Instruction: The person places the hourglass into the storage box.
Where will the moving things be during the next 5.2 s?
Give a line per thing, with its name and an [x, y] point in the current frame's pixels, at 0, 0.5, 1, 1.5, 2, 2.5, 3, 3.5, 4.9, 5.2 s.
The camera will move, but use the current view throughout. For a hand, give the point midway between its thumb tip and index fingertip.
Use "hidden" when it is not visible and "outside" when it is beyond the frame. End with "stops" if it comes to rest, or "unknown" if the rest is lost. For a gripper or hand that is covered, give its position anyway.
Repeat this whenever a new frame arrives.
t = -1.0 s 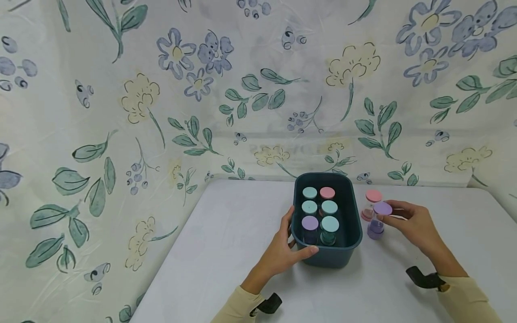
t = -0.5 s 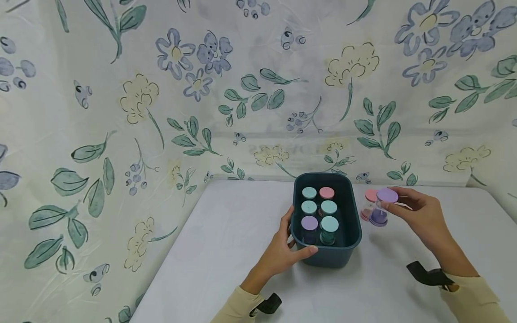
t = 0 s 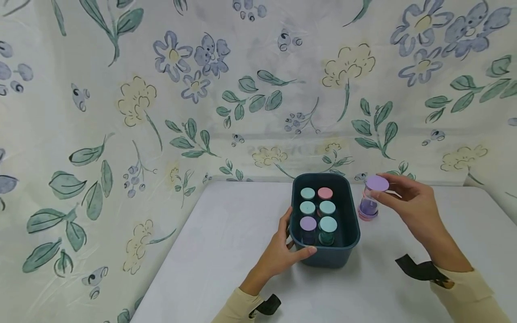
purple hourglass: [372, 196] [341, 207] [321, 219] [313, 229] [309, 233] [309, 236] stops
right hand: [359, 184] [327, 194] [307, 207] [298, 221] [294, 228] [295, 233] [294, 236] [295, 238] [361, 186] [359, 191]

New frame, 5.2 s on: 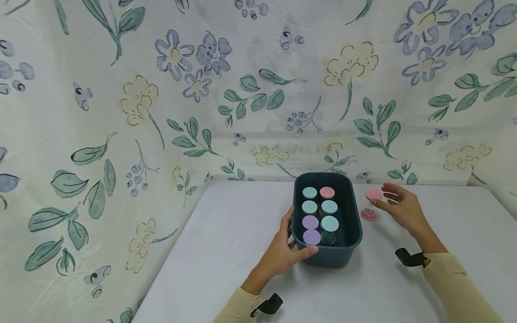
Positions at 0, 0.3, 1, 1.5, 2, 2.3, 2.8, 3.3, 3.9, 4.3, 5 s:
pink hourglass: [371, 205] [371, 205] [372, 206] [374, 194] [368, 188] [355, 193] [335, 215] [329, 226] [331, 232] [331, 235] [332, 238]
right hand: [362, 191] [357, 194] [358, 192] [360, 181] [354, 175] [341, 180] [320, 202] [314, 215] [316, 226] [315, 231] [315, 235]

